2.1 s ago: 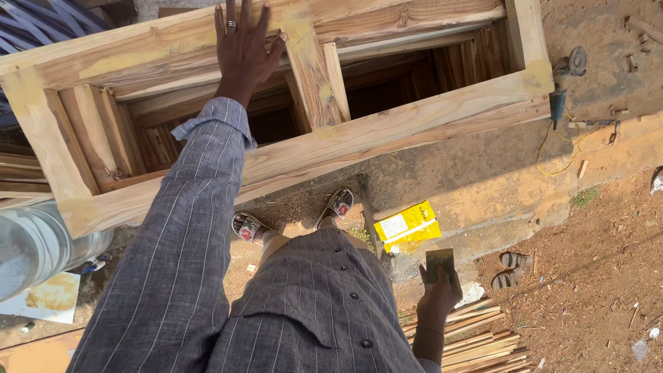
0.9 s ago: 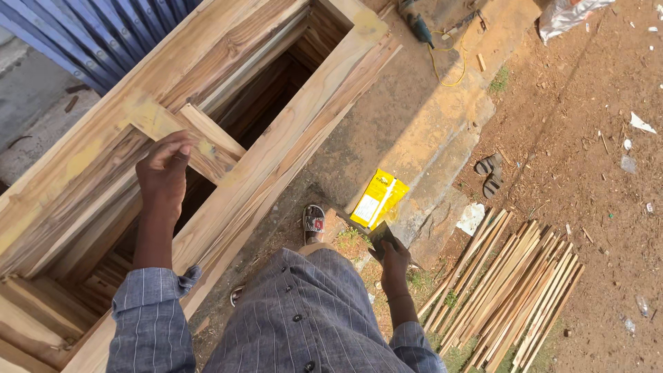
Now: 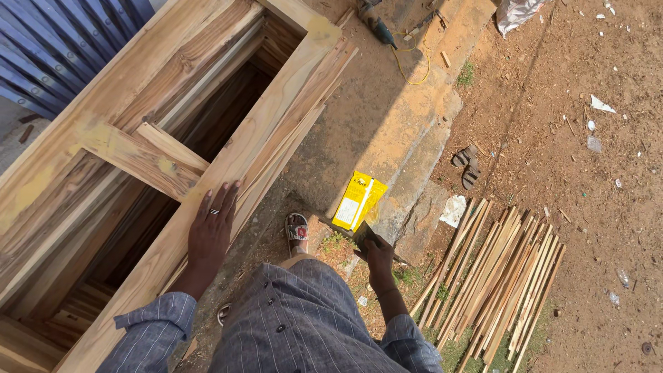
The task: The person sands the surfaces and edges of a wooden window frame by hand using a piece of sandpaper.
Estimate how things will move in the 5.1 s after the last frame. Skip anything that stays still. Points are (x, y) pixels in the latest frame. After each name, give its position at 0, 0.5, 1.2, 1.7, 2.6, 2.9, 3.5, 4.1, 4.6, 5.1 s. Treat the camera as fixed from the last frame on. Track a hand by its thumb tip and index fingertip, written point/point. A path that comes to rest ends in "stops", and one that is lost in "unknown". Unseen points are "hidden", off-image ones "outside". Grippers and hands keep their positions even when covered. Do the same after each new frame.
small dark rectangular sandpaper or scraper sheet: (366, 237) (351, 232) (327, 224) (332, 228) (257, 162) (223, 153) (220, 159) (218, 158) (220, 157) (216, 137)
left hand: (225, 218)/(235, 189) (178, 273)/(198, 238) (167, 338)/(160, 348) (163, 342)/(157, 322) (186, 220)/(159, 211) (158, 208)/(166, 219) stops
right hand: (368, 240)/(365, 233) (354, 236)/(349, 230) (330, 226)/(325, 218) (335, 228)/(332, 223) (269, 169)/(256, 156) (234, 153)/(216, 148) (231, 158)/(213, 155) (233, 158)/(207, 151) (233, 160)/(210, 155) (232, 131)/(210, 144)

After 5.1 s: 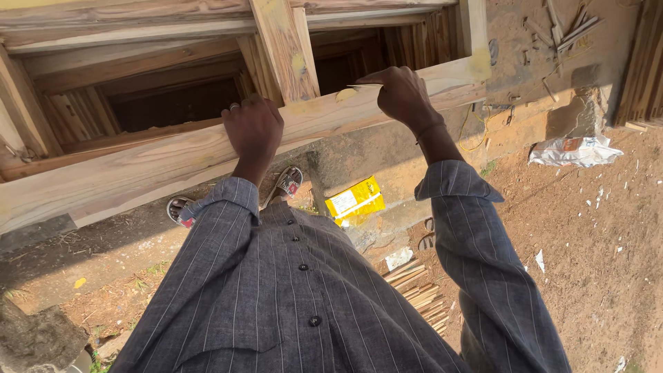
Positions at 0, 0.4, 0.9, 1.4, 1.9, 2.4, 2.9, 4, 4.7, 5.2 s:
small dark rectangular sandpaper or scraper sheet: (368, 85) (349, 90) (348, 101) (365, 107) (350, 86) (340, 118) (346, 104) (354, 91) (364, 123) (347, 105)
right hand: (387, 92)/(356, 85) (363, 93)/(342, 80) (361, 106)/(342, 90) (380, 106)/(353, 103) (358, 92)/(350, 83) (342, 114)/(331, 103) (352, 109)/(342, 96) (362, 99)/(351, 84) (367, 122)/(351, 127) (353, 102)/(337, 110)

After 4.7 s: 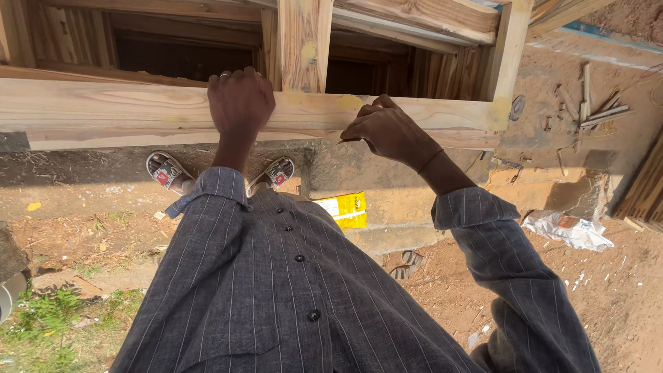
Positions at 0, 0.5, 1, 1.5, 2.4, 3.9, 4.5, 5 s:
small dark rectangular sandpaper or scraper sheet: (355, 137) (345, 113) (423, 117) (361, 77) (391, 92) (381, 96) (396, 94) (421, 103)
right hand: (358, 137)/(340, 136) (352, 112)/(333, 115) (426, 109)/(405, 114) (369, 80)/(353, 75) (391, 100)/(384, 87) (384, 99)/(368, 93) (409, 88)/(386, 89) (422, 112)/(421, 105)

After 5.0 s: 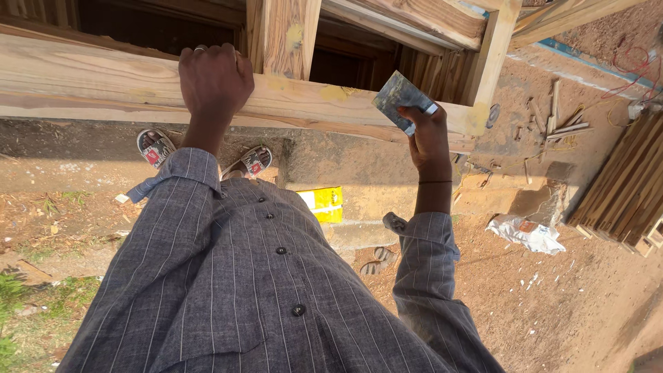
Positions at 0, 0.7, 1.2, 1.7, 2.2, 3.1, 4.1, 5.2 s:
small dark rectangular sandpaper or scraper sheet: (403, 102) (389, 151) (421, 95) (419, 107) (453, 95) (441, 106) (447, 104) (430, 105)
right hand: (403, 110)/(403, 103) (395, 147)/(396, 144) (433, 92)/(436, 99) (428, 105)/(437, 102) (462, 87)/(464, 92) (433, 111)/(435, 119) (439, 109)/(444, 114) (434, 116)/(430, 99)

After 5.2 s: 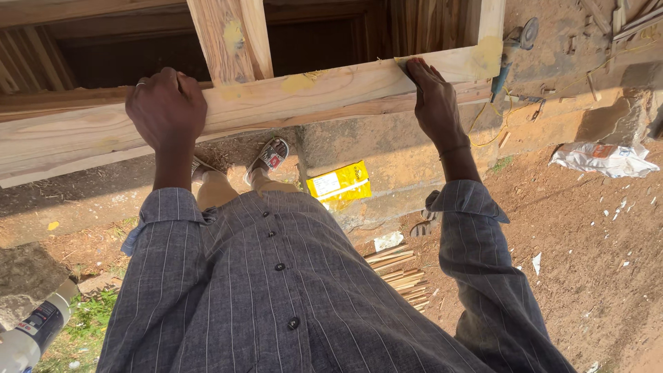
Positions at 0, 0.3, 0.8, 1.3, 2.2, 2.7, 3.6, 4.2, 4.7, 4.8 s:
small dark rectangular sandpaper or scraper sheet: (410, 70) (440, 34) (453, 72) (444, 68) (452, 55) (399, 60) (413, 24) (403, 90) (353, 81) (351, 80)
right hand: (418, 82)/(409, 63) (445, 48)/(443, 30) (460, 69)/(455, 64) (449, 64)/(457, 65) (464, 44)/(472, 37) (404, 47)/(406, 45) (409, 10)/outside (409, 83)/(415, 86) (355, 73)/(366, 77) (355, 72)/(366, 72)

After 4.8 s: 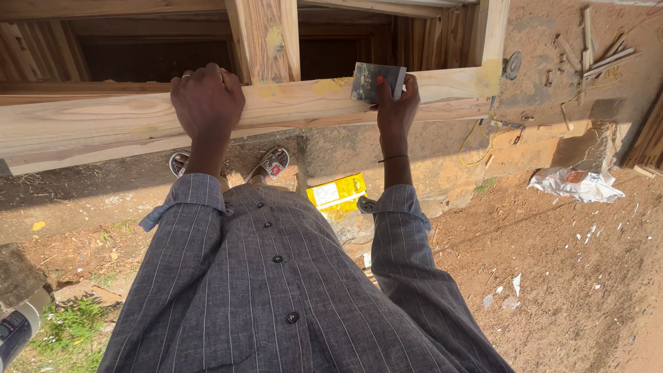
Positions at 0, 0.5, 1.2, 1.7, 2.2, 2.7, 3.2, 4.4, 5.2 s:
small dark rectangular sandpaper or scraper sheet: (378, 84) (386, 80) (356, 91) (357, 82) (321, 105) (341, 90) (318, 104) (321, 87) (313, 92)
right hand: (383, 77)/(392, 78) (390, 73)/(401, 68) (359, 86)/(366, 81) (357, 87)/(360, 77) (323, 111)/(318, 95) (350, 101)/(349, 85) (319, 106)/(315, 89) (328, 89)/(318, 78) (325, 105)/(308, 88)

